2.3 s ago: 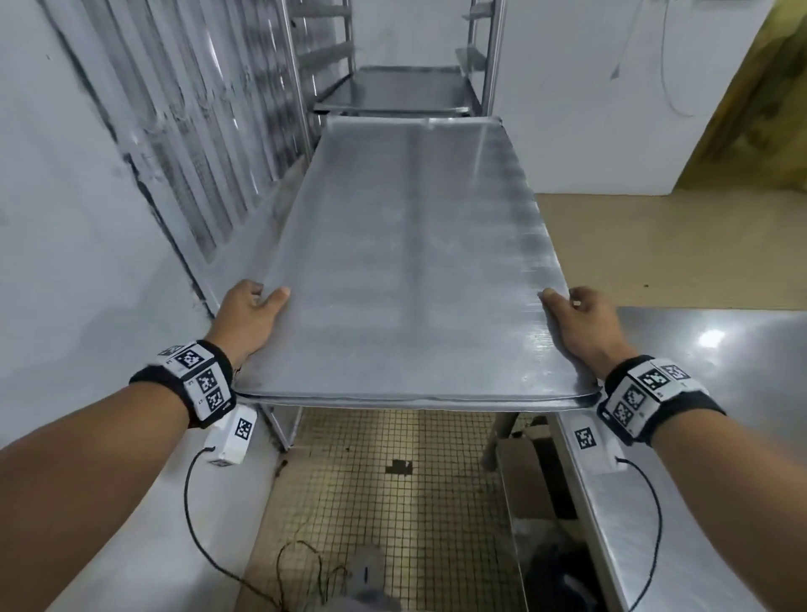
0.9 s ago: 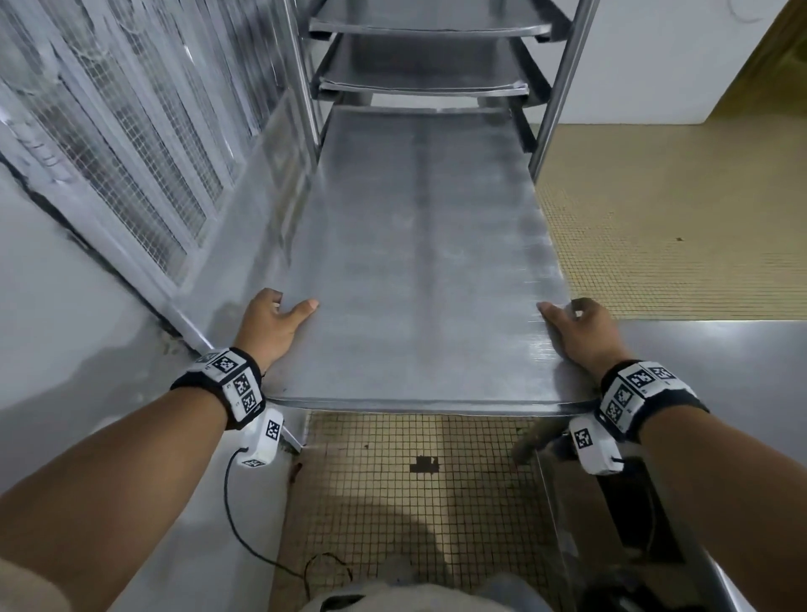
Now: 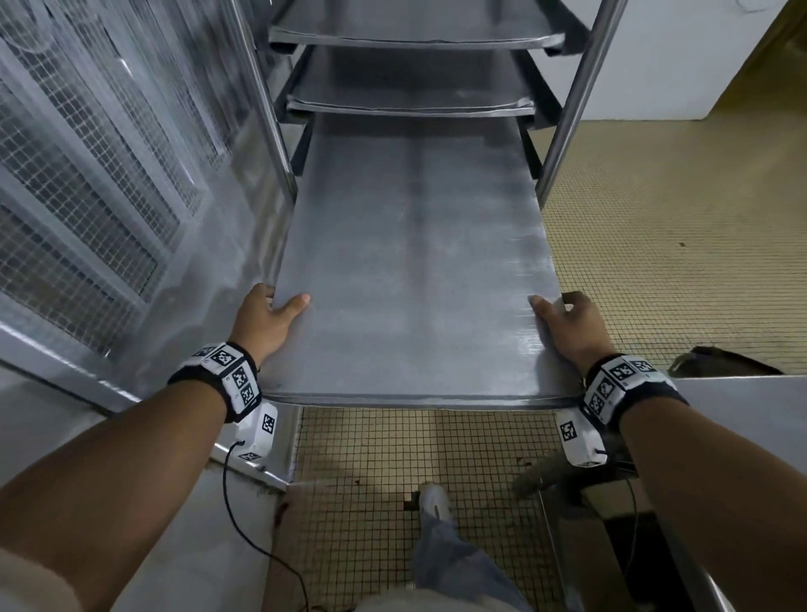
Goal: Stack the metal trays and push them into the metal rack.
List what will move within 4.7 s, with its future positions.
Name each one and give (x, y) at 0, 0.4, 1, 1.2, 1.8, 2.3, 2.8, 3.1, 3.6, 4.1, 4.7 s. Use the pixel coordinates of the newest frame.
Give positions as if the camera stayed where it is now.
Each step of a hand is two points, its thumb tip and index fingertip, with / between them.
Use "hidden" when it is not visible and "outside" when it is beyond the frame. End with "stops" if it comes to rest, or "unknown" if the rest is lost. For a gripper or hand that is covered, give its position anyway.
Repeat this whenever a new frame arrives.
flat metal tray: (419, 240) (418, 215) (411, 213) (411, 220) (409, 217) (412, 193) (415, 156) (416, 148) (415, 148) (414, 135) (413, 114)
tall metal tray rack: (416, 126) (416, 126) (416, 126) (416, 126) (416, 126) (416, 126) (416, 126) (416, 126) (416, 126) (416, 126) (415, 50)
left hand: (308, 296)/(280, 295) (314, 251)/(282, 260) (331, 294)/(291, 253) (336, 350)/(312, 279) (364, 349)/(357, 297) (383, 301)/(377, 268) (391, 242)/(384, 222) (396, 205)/(386, 197) (398, 180)/(388, 174) (362, 141)/(357, 164) outside
right hand: (533, 295)/(560, 300) (529, 257)/(546, 269) (498, 297)/(527, 271) (494, 352)/(518, 295) (460, 350)/(476, 309) (452, 300)/(462, 285) (446, 239)/(454, 226) (445, 206)/(451, 199) (443, 181)/(446, 179) (478, 152)/(480, 166) outside

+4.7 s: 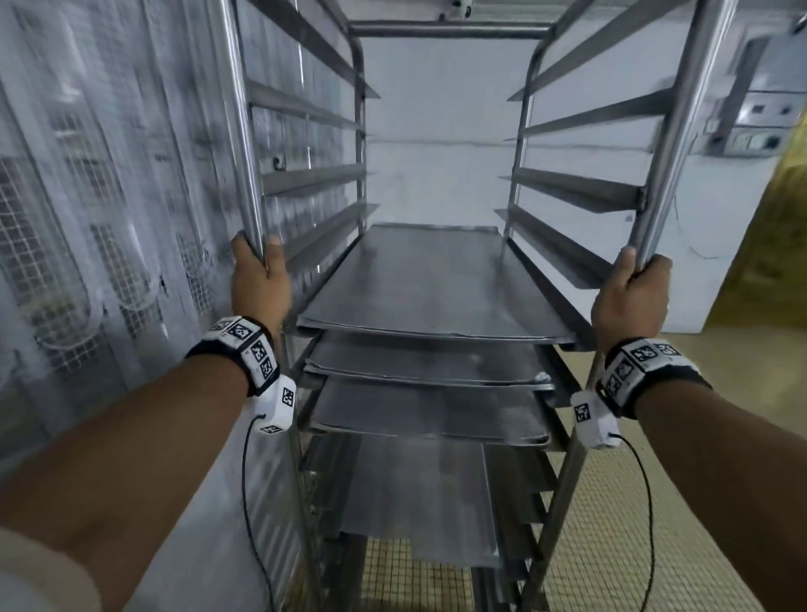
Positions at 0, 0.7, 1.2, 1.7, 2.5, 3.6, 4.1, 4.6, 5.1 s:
flat metal tray: (429, 406) (433, 385) (436, 350) (439, 331) (409, 289) (420, 245) (415, 231) (412, 222) (418, 214)
tall metal tray rack: (431, 322) (434, 301) (436, 286) (436, 277) (416, 253) (420, 224) (417, 215) (415, 208) (418, 203)
left hand: (271, 239)/(246, 235) (267, 194)/(254, 205) (290, 191)/(272, 200) (307, 188)/(291, 197) (314, 179)/(304, 185) (351, 171)/(340, 177) (359, 170)/(352, 175) (363, 169)/(356, 173) (371, 167)/(364, 171)
right hand: (635, 253)/(633, 275) (640, 200)/(645, 224) (620, 192)/(624, 214) (601, 188)/(605, 208) (541, 182)/(547, 200) (503, 173)/(508, 185) (489, 171)/(494, 181) (476, 174)/(482, 182) (472, 172)/(476, 179)

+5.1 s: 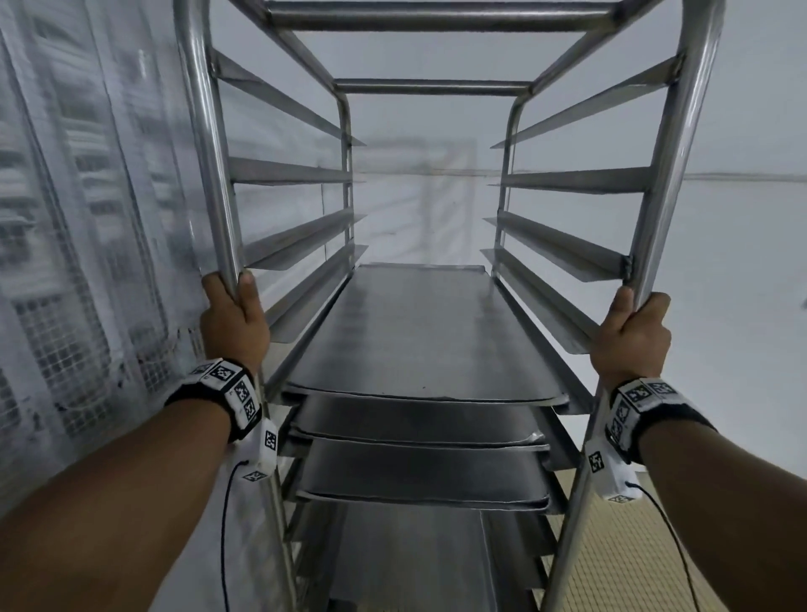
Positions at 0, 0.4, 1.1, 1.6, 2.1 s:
flat metal tray: (422, 472) (432, 411) (423, 364) (416, 348) (414, 348)
tall metal tray rack: (424, 361) (432, 327) (423, 299) (416, 290) (414, 288)
left hand: (237, 276)/(223, 285) (281, 259)/(267, 269) (301, 245)/(290, 255) (307, 239)/(296, 249) (309, 238)/(298, 247)
right hand: (637, 292)/(642, 313) (599, 269)/(603, 285) (558, 254)/(564, 268) (541, 248)/(548, 262) (537, 246)/(545, 260)

